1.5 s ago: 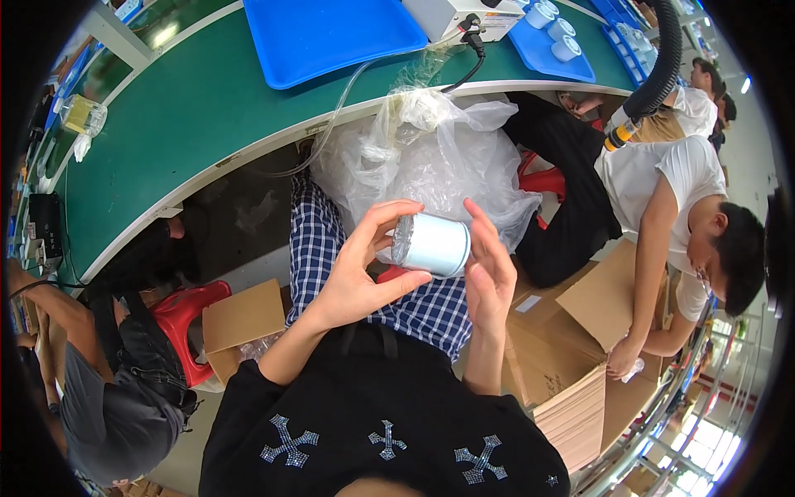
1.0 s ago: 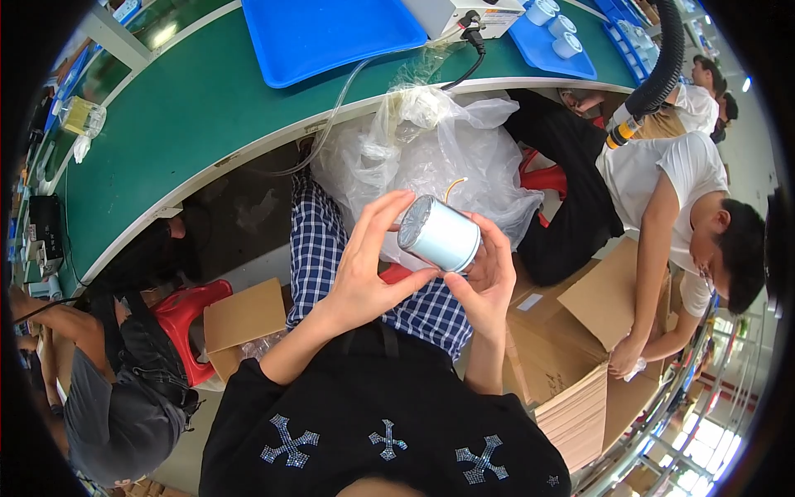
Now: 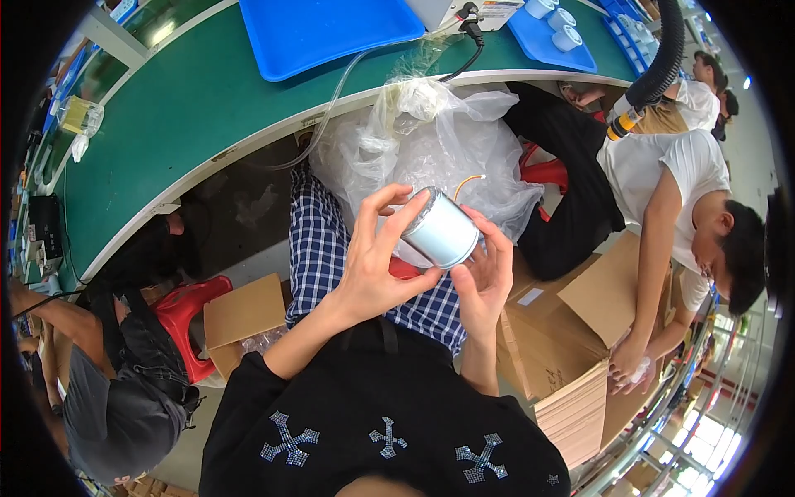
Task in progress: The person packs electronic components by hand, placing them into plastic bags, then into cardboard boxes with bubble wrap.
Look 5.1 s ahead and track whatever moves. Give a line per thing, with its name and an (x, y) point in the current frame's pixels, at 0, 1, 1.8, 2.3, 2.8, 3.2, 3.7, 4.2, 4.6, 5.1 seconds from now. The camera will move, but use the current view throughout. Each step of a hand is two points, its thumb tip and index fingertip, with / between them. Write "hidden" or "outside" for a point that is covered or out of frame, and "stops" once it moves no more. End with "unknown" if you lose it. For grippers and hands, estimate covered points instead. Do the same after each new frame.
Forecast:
light blue wired cylinder with clear cover: (440, 229) (452, 253) (462, 258) (172, 109) (159, 120) stops
clear plastic cover: hidden hidden hidden hidden hidden hidden hidden (610, 363) (583, 326) (284, 155)
left hand: (433, 265)/(426, 193) (438, 291)/(448, 221) (437, 279)/(434, 226) (172, 122)/(158, 129) (250, 148)/(247, 141) (434, 246)/(440, 225) (383, 264)/(379, 241) (423, 267)/(424, 245) (569, 354)/(605, 296) (299, 163)/(275, 136)
right hand: (445, 267)/(479, 217) (494, 263)/(470, 200) (538, 245)/(468, 207) (470, 231)/(447, 199) (626, 401)/(622, 377) (638, 415)/(636, 407) (557, 353)/(558, 353) (603, 372)/(605, 370) (560, 350)/(587, 337) (549, 25)/(572, 17)

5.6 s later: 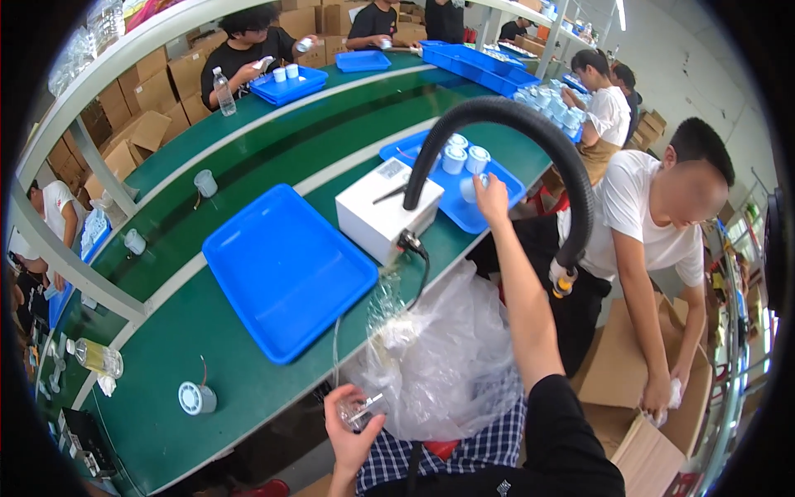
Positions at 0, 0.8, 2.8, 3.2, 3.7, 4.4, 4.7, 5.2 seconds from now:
light blue wired cylinder: (475, 189) (523, 284) (449, 441) (462, 434) (469, 416) (480, 417) (478, 417) (484, 421)
clear plastic cover: (361, 409) (398, 455) (437, 440) (453, 431) (461, 409) (473, 410) stops
left hand: (385, 417)/(350, 387) (415, 465)/(383, 431) (458, 462)/(435, 414) (465, 453)/(453, 415) (461, 441)/(445, 407) (477, 437)/(456, 406) (480, 437)/(459, 410) (476, 439)/(459, 414)
right hand: (484, 179)/(495, 177) (531, 288)/(513, 280) (465, 466)/(464, 376) (473, 451)/(462, 395) (490, 432)/(490, 402) (517, 433)/(505, 425) (498, 419)/(490, 386) (501, 426)/(503, 387)

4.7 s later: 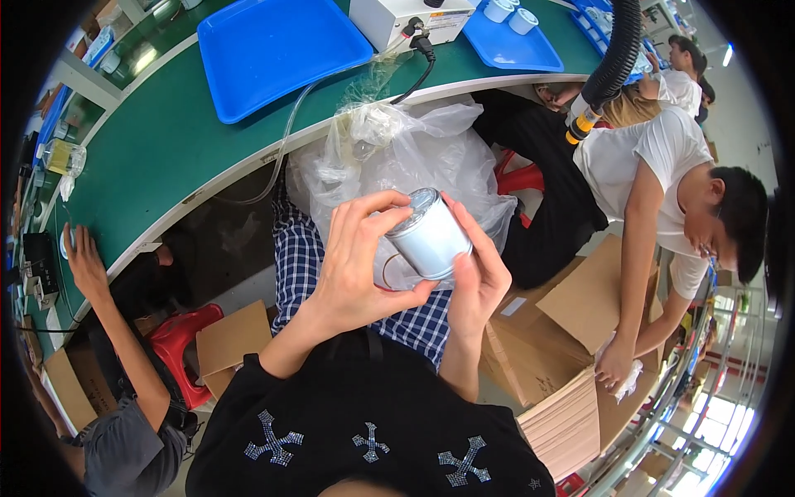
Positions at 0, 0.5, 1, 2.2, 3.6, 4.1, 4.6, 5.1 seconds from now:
light blue wired cylinder: (430, 235) (436, 241) (427, 266) (434, 271) (412, 221) (409, 243) (354, 301) (421, 263)
clear plastic cover: (426, 230) (429, 237) (419, 266) (424, 272) (347, 265) hidden hidden hidden
left hand: (422, 277)/(409, 211) (417, 276)/(406, 213) (403, 297)/(440, 232) (417, 300)/(442, 238) (362, 289)/(353, 240) (272, 360)/(250, 345) (280, 350)/(275, 359) (387, 272)/(389, 270)
right hand: (453, 257)/(459, 209) (455, 269)/(476, 218) (455, 276)/(451, 221) (455, 292)/(457, 228) (404, 251)/(443, 215) (428, 243)/(419, 223) (366, 285)/(356, 284) (437, 263)/(427, 250)

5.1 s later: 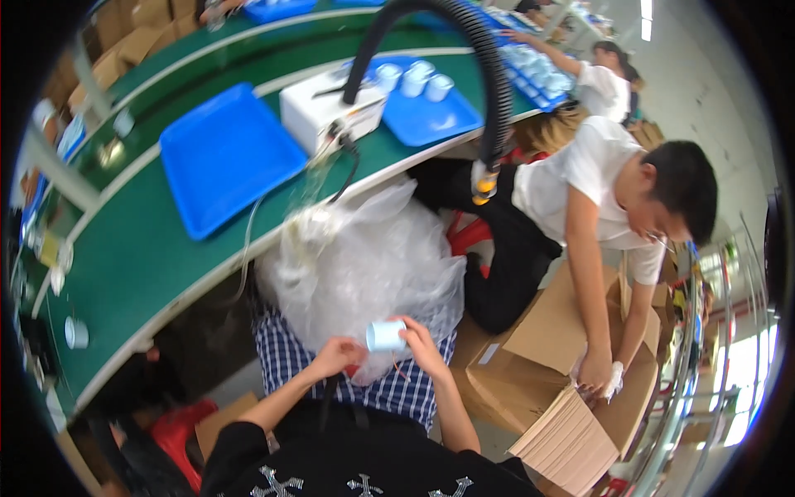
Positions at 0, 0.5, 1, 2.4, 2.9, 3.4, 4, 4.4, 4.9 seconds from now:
light blue wired cylinder: (386, 335) (436, 330) (393, 319) (259, 150) (259, 157) stops
clear plastic cover: hidden hidden hidden hidden hidden hidden (565, 352) (573, 354) (289, 303)
left hand: (360, 348)/(363, 346) (332, 316)/(332, 307) (378, 330)/(383, 303) (262, 158)/(241, 139) (312, 243)/(313, 226) (355, 277)/(363, 264) (386, 300)/(397, 287) (506, 369)/(523, 330) (309, 319)/(286, 276)
right hand: (401, 332)/(391, 323) (453, 336)/(444, 316) (403, 326)/(410, 296) unknown

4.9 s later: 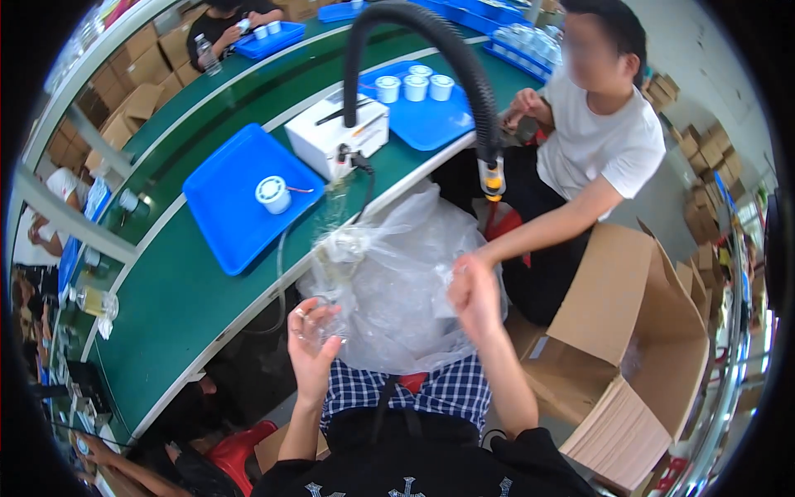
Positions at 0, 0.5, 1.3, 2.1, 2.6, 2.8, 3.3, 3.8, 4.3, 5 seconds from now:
light blue wired cylinder: (273, 194) (273, 194) (296, 199) (385, 322) (396, 327) (397, 329) (417, 311) (420, 318) (421, 324) (442, 340)
clear plastic cover: (322, 326) (286, 338) (296, 322) (375, 327) (389, 330) (391, 331) (412, 308) (418, 315) (418, 320) (440, 337)
left hand: (342, 338)/(316, 301) (303, 342)/(275, 322) (318, 331)/(277, 302) (392, 346)/(375, 298) (406, 357)/(386, 301) (411, 357)/(388, 299) (430, 365)/(387, 288) (423, 349)/(403, 301) (421, 354)/(404, 306) (442, 380)/(412, 315)
right hand: (467, 259)/(460, 270) (459, 181)/(465, 203) (300, 211)/(305, 180) (401, 329)/(389, 284) (419, 361)/(408, 293) (421, 362)/(411, 293) (431, 348)/(436, 312) (437, 337)/(436, 284) (457, 305)/(432, 292) (507, 312)/(439, 290)

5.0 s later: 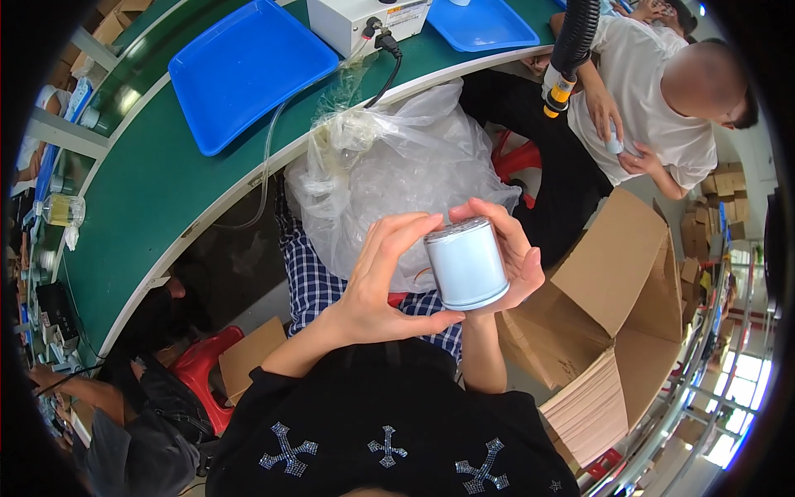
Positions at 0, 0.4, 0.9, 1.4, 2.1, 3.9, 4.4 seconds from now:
clear plastic cover: (465, 260) (454, 261) (455, 263) (457, 267) (461, 275) hidden hidden
right hand: (548, 249)/(472, 201) (545, 269)/(465, 212) (546, 267)/(467, 217) (515, 294)/(467, 227) (555, 267)/(474, 235) (609, 368)/(615, 361) (590, 295)/(594, 289)

